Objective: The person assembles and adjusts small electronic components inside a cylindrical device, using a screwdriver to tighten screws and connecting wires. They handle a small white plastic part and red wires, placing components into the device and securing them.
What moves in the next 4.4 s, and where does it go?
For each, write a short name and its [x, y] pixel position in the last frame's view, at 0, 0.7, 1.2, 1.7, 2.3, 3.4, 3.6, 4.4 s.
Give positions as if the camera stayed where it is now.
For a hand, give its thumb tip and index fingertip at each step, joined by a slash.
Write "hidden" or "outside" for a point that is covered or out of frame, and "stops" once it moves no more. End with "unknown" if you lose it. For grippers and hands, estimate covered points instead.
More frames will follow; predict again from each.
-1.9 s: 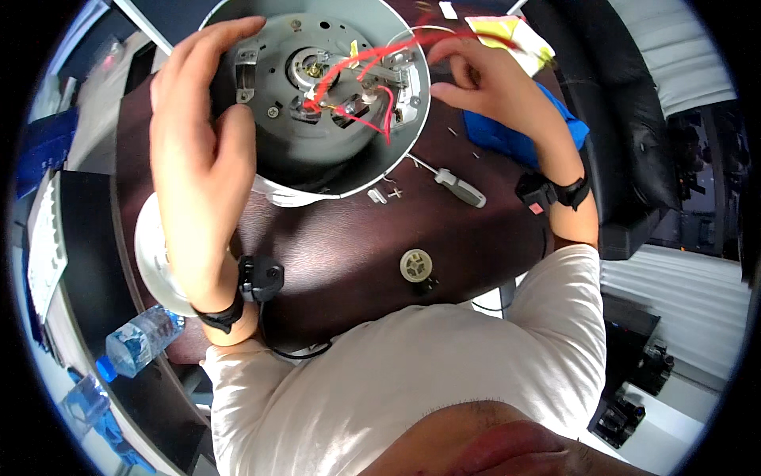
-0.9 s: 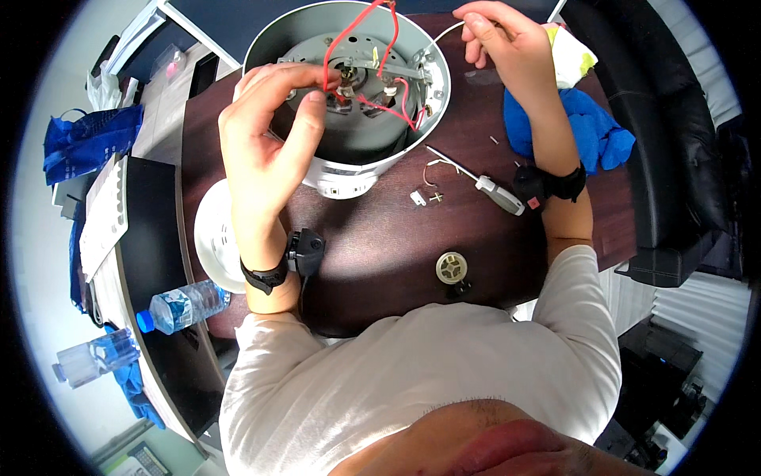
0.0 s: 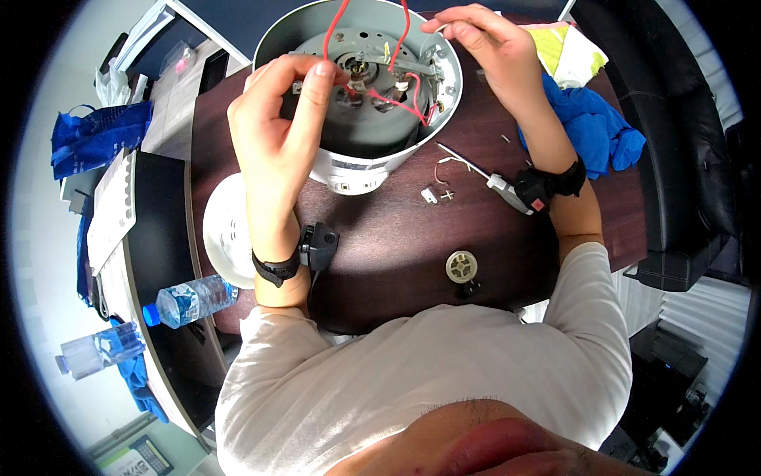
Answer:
white rice cooker body: [357, 89] [358, 94] [361, 95] [362, 97] [363, 101] [348, 101] stops
long red wire: [329, 36] [293, 43] [272, 49] [271, 52] [266, 45] [248, 50] [252, 74] [252, 64]
thin white wire: [438, 33] [454, 41] [455, 79] [440, 86] [429, 80] [425, 78] stops
left hand: [328, 68]/[331, 74] [294, 55]/[316, 73] [274, 57]/[296, 76] [273, 57]/[293, 76] [271, 53]/[287, 73] [250, 58]/[252, 66] [265, 84]/[239, 85] [378, 114]/[374, 99]
right hand: [450, 27]/[436, 17] [460, 17]/[446, 14] [449, 51]/[434, 52] [458, 94]/[449, 89] [439, 75]/[432, 68] [412, 89]/[404, 84] [409, 93]/[400, 87] [405, 92]/[394, 81]

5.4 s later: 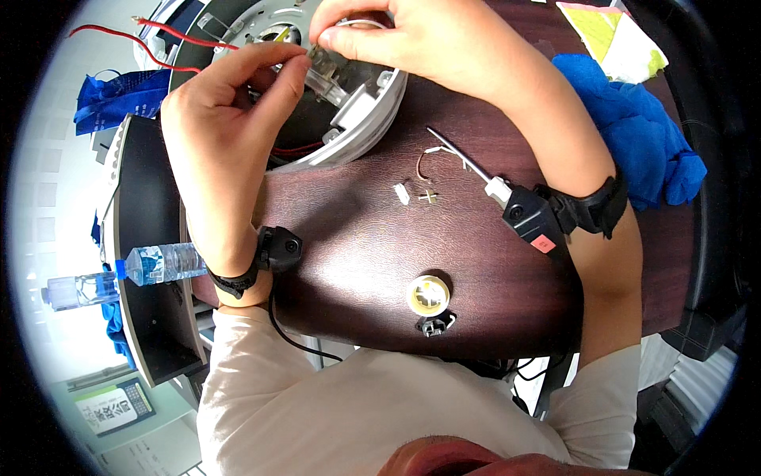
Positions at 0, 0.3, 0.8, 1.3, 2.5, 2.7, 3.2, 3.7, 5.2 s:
white rice cooker body: [291, 71] [291, 71] [291, 71] [291, 71] [291, 71] [278, 88] [278, 91] [259, 124] [285, 84]
long red wire: [140, 43] [140, 43] [140, 43] [140, 43] [218, 114] [182, 106] [194, 79] stops
thin white wire: [359, 23] [357, 20] [360, 19] [348, 5] [345, 34] [347, 26] [344, 33] [336, 45] [357, 39]
left hand: [298, 67]/[291, 51] [296, 67]/[290, 51] [297, 65]/[290, 53] [295, 78]/[291, 64] [185, 66]/[199, 39] [136, 67]/[139, 45] [140, 57]/[159, 39] [118, 87]/[145, 71] [186, 41]/[202, 21]
right hand: [335, 30]/[326, 25] [333, 30]/[320, 23] [337, 27]/[322, 21] [329, 21]/[325, 22] [341, 31]/[334, 20] [340, 16]/[330, 7] outside [317, 20]/[308, 9] outside

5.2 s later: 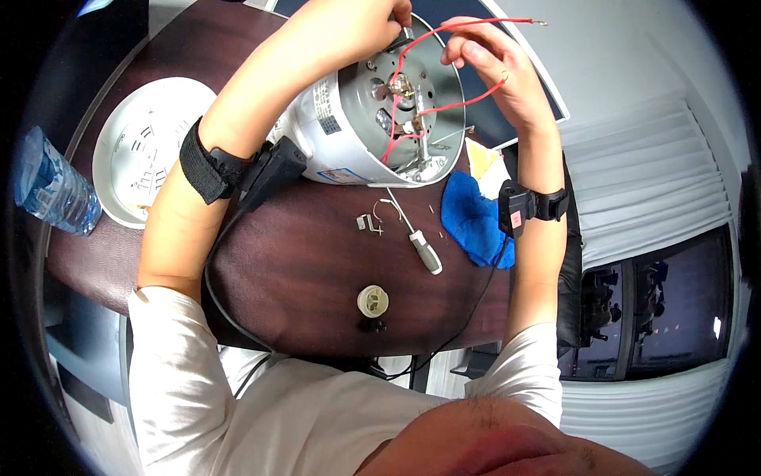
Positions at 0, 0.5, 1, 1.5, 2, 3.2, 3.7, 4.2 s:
white rice cooker body: [371, 105] [371, 103] [372, 101] [372, 106] [360, 107] [359, 122] [368, 109] [368, 109]
long red wire: [442, 29] [442, 29] [440, 29] [406, 55] stops
left hand: [396, 20]/[402, 19] [399, 16]/[402, 20] [394, 11]/[396, 18] [416, 13]/[406, 14] [382, 24]/[380, 26] [411, 33]/[411, 31] outside [151, 96]/[154, 81]
right hand: [462, 46]/[442, 30] [482, 19]/[449, 22] outside/[463, 7] [533, 82]/[505, 72] [461, 253]/[461, 253] [427, 206]/[433, 204] [425, 204]/[432, 204] [430, 193]/[435, 202]

